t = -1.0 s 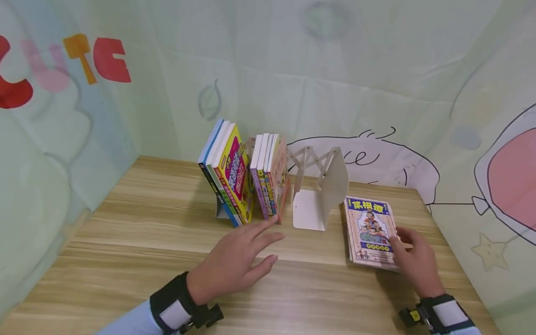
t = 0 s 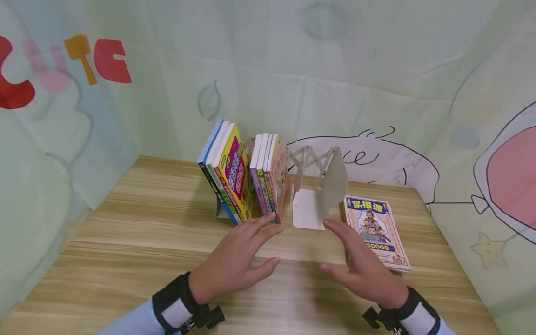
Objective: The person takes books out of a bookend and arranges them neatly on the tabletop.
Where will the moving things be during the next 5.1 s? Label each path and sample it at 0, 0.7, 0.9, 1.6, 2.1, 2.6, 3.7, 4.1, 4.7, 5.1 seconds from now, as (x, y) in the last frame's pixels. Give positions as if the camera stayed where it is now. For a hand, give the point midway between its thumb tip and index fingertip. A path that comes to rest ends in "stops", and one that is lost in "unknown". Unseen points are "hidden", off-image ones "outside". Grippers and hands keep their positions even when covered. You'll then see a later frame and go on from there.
left hand: (272, 242) (275, 209) (274, 182) (276, 166) (273, 174) (278, 183) (278, 188) (277, 193) (273, 198) (267, 196)

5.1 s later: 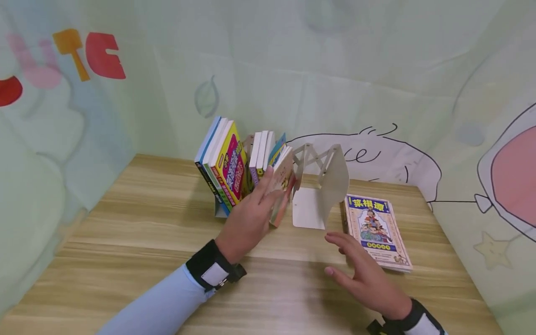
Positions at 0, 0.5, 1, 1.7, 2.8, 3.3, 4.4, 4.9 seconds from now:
pink illustrated book: (282, 185) (282, 198) (294, 228) (316, 262) (386, 222) (383, 229) (375, 230) (377, 232)
left hand: (266, 196) (261, 210) (266, 240) (287, 271) (272, 251) (270, 254) (270, 252) (269, 248)
right hand: (314, 250) (315, 248) (320, 243) (323, 259) (400, 222) (399, 226) (383, 226) (334, 239)

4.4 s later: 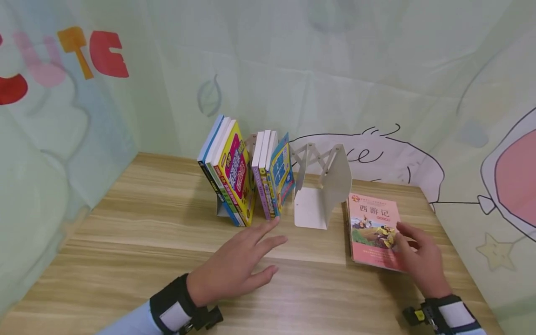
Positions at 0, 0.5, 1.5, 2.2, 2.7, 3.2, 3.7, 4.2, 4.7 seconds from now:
blue book with yellow title panel: (281, 175) (281, 175) (281, 175) (281, 175) (281, 175) (286, 177) (291, 177) (287, 179) (289, 182)
left hand: (272, 252) (271, 248) (271, 229) (273, 168) (270, 169) (279, 175) (283, 180) (282, 188) (281, 196)
right hand: (385, 226) (336, 239) (306, 253) (310, 256) stops

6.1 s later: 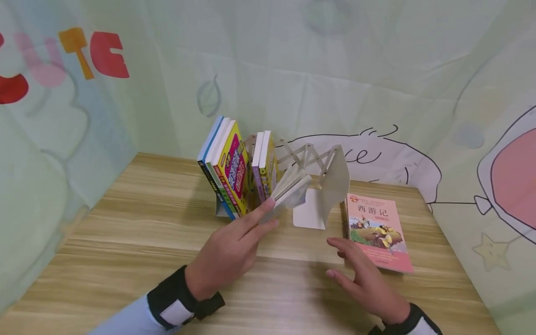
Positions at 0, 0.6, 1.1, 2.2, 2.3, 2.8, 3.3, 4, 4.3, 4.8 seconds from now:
blue book with yellow title panel: (283, 198) (312, 258) (312, 264) (390, 216) (390, 216) (378, 230) stops
left hand: (256, 226) (274, 264) (274, 262) (268, 247) (268, 249) (267, 249) (268, 250) (268, 245) stops
right hand: (316, 254) (313, 256) (317, 266) (401, 217) (402, 218) (392, 226) (392, 231) (354, 233) (325, 237) (299, 252)

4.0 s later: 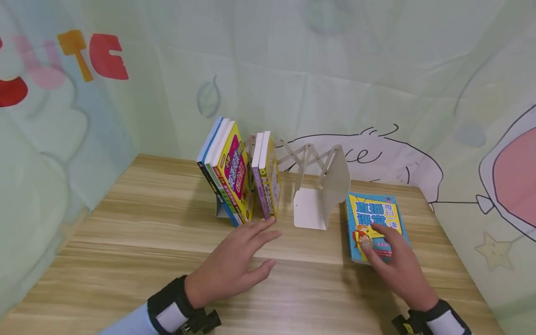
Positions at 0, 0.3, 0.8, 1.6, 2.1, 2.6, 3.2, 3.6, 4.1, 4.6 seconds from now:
yellow Wimpy Kid book: (270, 177) (270, 177) (270, 177) (270, 177) (270, 177) (277, 175) (281, 175) (281, 174) (282, 176) (286, 184)
left hand: (268, 246) (269, 244) (272, 247) (274, 173) (272, 154) (280, 166) (285, 173) (286, 173) (284, 176) (280, 192)
right hand: (355, 233) (326, 238) (300, 252) (299, 257) (297, 256) (291, 253) (289, 254) (290, 247) (291, 251) (296, 252)

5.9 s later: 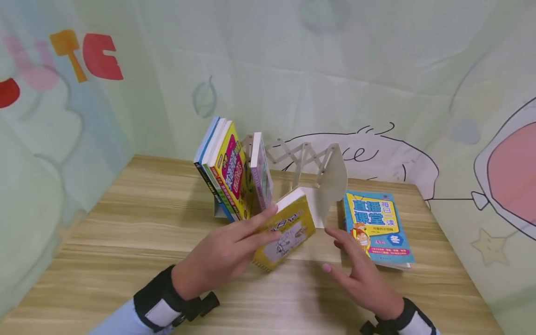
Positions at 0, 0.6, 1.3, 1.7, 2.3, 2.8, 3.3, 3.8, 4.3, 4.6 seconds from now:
yellow Wimpy Kid book: (285, 232) (290, 270) (328, 248) (381, 224) (381, 225) (377, 228) stops
left hand: (259, 240) (266, 258) (258, 248) (256, 251) (249, 254) (250, 255) (254, 251) (258, 250) stops
right hand: (312, 245) (307, 263) (343, 247) (387, 231) (393, 230) (389, 229) (369, 229) (306, 249) (296, 258) (300, 256)

